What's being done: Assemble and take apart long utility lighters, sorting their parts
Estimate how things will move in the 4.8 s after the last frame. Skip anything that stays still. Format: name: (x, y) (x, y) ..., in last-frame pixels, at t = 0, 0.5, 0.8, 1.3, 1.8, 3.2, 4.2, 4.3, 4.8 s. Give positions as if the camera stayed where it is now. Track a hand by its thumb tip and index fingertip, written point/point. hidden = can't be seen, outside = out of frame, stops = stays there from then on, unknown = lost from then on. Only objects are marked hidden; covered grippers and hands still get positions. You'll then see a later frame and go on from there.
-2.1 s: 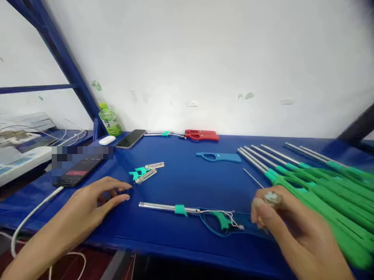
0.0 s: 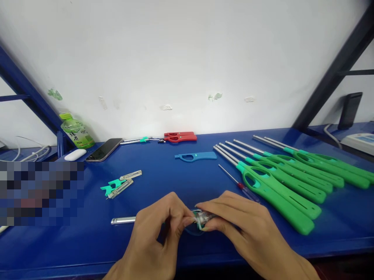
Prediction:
blue utility lighter body with metal tube: (188, 226) (188, 226) (188, 226) (190, 221) (192, 221) (191, 220) stops
clear lighter fuel tank: (206, 219) (208, 218) (227, 191) (227, 212) (227, 218) (215, 198) (215, 197) (215, 197) (206, 194)
left hand: (183, 211)/(172, 235) (182, 215)/(172, 246) (180, 204)/(191, 194) (190, 212)/(200, 212) (186, 211)/(201, 211) (187, 211)/(198, 215) (181, 208)/(196, 210) (180, 208)/(196, 212) (179, 207)/(193, 213)
right hand: (207, 220)/(198, 218) (208, 219)/(199, 218) (224, 190)/(220, 195) (216, 207)/(216, 216) (219, 205)/(219, 219) (204, 191)/(202, 204) (207, 192)/(204, 202) (207, 191)/(204, 203) (202, 189)/(196, 200)

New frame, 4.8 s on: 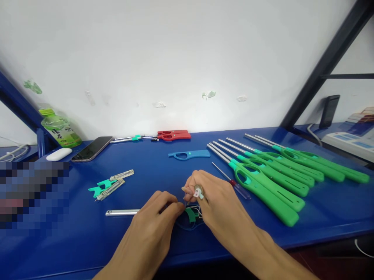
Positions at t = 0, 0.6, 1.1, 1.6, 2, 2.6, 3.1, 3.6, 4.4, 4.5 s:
blue utility lighter body with metal tube: (184, 216) (187, 219) (188, 219) (190, 218) (190, 219) (191, 219) (192, 220) stops
clear lighter fuel tank: (200, 192) (196, 190) (224, 199) (229, 193) (218, 201) (216, 204) stops
left hand: (173, 206)/(187, 212) (172, 209)/(187, 217) (185, 204)/(193, 188) (187, 198)/(198, 196) (191, 203)/(202, 202) (192, 203)/(203, 204) (189, 206)/(204, 205) (192, 204)/(203, 211) (197, 205)/(206, 211) (197, 206)/(206, 209)
right hand: (196, 187)/(190, 198) (195, 181)/(187, 195) (200, 193)/(220, 211) (219, 193)/(221, 196) (207, 203)/(205, 208) (207, 206)/(196, 201) (206, 207)/(194, 205) (208, 208)/(197, 201) (209, 210)/(205, 207) (209, 210)/(204, 205)

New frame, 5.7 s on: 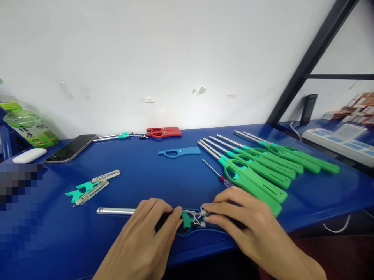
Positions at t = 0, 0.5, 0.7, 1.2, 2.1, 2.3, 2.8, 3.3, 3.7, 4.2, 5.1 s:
blue utility lighter body with metal tube: (181, 218) (182, 218) (181, 218) (180, 217) (181, 217) (181, 218) (181, 218) (178, 213) (174, 210) (170, 213) (167, 215)
clear lighter fuel tank: (210, 212) (209, 214) (209, 214) (208, 215) (214, 216) (214, 216) (214, 216) (207, 208) (207, 205) (207, 205) hidden
blue lighter casing half: (181, 152) (181, 152) (181, 152) (181, 152) (181, 152) (181, 152) (181, 152) (181, 152) (181, 152) (179, 159) (191, 210)
left hand: (168, 222)/(183, 212) (160, 223)/(189, 207) (164, 221)/(192, 208) (185, 228)/(198, 218) (183, 229)/(193, 216) (184, 229)/(192, 220) (186, 229)/(189, 214) (180, 220)/(186, 210) (179, 221)/(184, 212) (180, 224)/(183, 204) (151, 210)/(163, 206)
right hand: (210, 214)/(202, 212) (209, 216)/(200, 212) (209, 216)/(200, 213) (215, 218)/(204, 219) (221, 237)/(217, 227) (221, 237)/(217, 227) (221, 234)/(218, 226) (216, 222)/(209, 215) (199, 173)/(192, 167) (192, 167)/(186, 160) (211, 216)/(195, 205)

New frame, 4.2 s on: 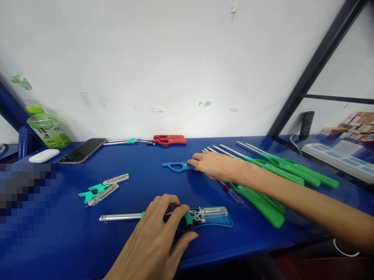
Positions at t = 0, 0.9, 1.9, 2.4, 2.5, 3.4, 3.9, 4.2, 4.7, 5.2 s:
blue lighter casing half: (185, 166) (200, 216) (198, 216) (198, 215) (198, 215) (197, 215) (200, 216) (200, 216) (199, 217) (203, 220)
left hand: (188, 229)/(191, 210) (161, 214)/(172, 211) (160, 208)/(170, 210) (163, 212)/(170, 209) (162, 211)/(169, 208) (159, 212)/(168, 211) (159, 214)/(173, 212) (155, 215)/(173, 213) (155, 216)/(163, 213) (132, 232)/(166, 212)
right hand: (198, 175)/(192, 167) (218, 222)/(203, 212) (213, 225)/(199, 211) (214, 223)/(199, 210) (214, 224)/(199, 211) (214, 222)/(197, 210) (217, 220)/(201, 208) (221, 223)/(202, 207) (225, 225)/(201, 206) (220, 229)/(202, 205)

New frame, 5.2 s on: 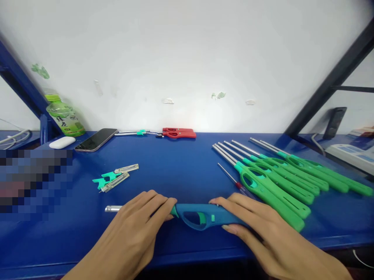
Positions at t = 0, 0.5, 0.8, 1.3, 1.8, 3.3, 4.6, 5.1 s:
blue utility lighter body with metal tube: (186, 215) (187, 220) (188, 209) (212, 183) (193, 191) (201, 188) stops
small screwdriver with red and purple handle: (238, 185) (238, 185) (238, 185) (238, 185) (238, 185) (235, 188) outside (323, 180)
left hand: (141, 219)/(175, 203) (156, 214)/(178, 205) (160, 208)/(174, 197) (149, 198)/(167, 185) (100, 176)/(105, 175) (117, 176)/(116, 180) (224, 197)/(231, 208) (229, 209)/(234, 217)
right hand: (231, 226)/(213, 200) (229, 234)/(216, 206) (222, 223)/(211, 204) (238, 209)/(230, 190) (218, 231)/(207, 202) (246, 207)/(231, 194) outside/(359, 162) (348, 159)/(321, 162)

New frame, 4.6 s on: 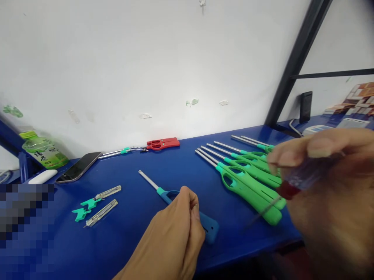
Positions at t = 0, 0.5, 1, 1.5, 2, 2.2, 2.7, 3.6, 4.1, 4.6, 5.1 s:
blue utility lighter body with metal tube: (172, 200) (172, 200) (172, 200) (172, 200) (172, 200) (172, 200) (178, 201) (178, 202) (178, 202) (179, 205) (171, 231)
small screwdriver with red and purple handle: (286, 191) (237, 187) (236, 189) (232, 190) (222, 199) (222, 197) (222, 193) (222, 197) (221, 199) (224, 201) (235, 201)
left hand: (193, 208)/(201, 218) (204, 218)/(210, 225) (206, 219)/(211, 224) (207, 221)/(212, 229) (206, 225)/(211, 233) (207, 226)/(211, 234) (206, 225)/(213, 236) unknown
right hand: (314, 149)/(284, 156) (264, 159)/(254, 163) (259, 167)/(249, 166) (253, 173)/(245, 169) (224, 193)/(208, 173) (223, 189)/(206, 174) (225, 180)/(210, 167) (217, 200)/(203, 185) (217, 201)/(202, 183) (224, 199)/(206, 185) (232, 195)/(225, 194)

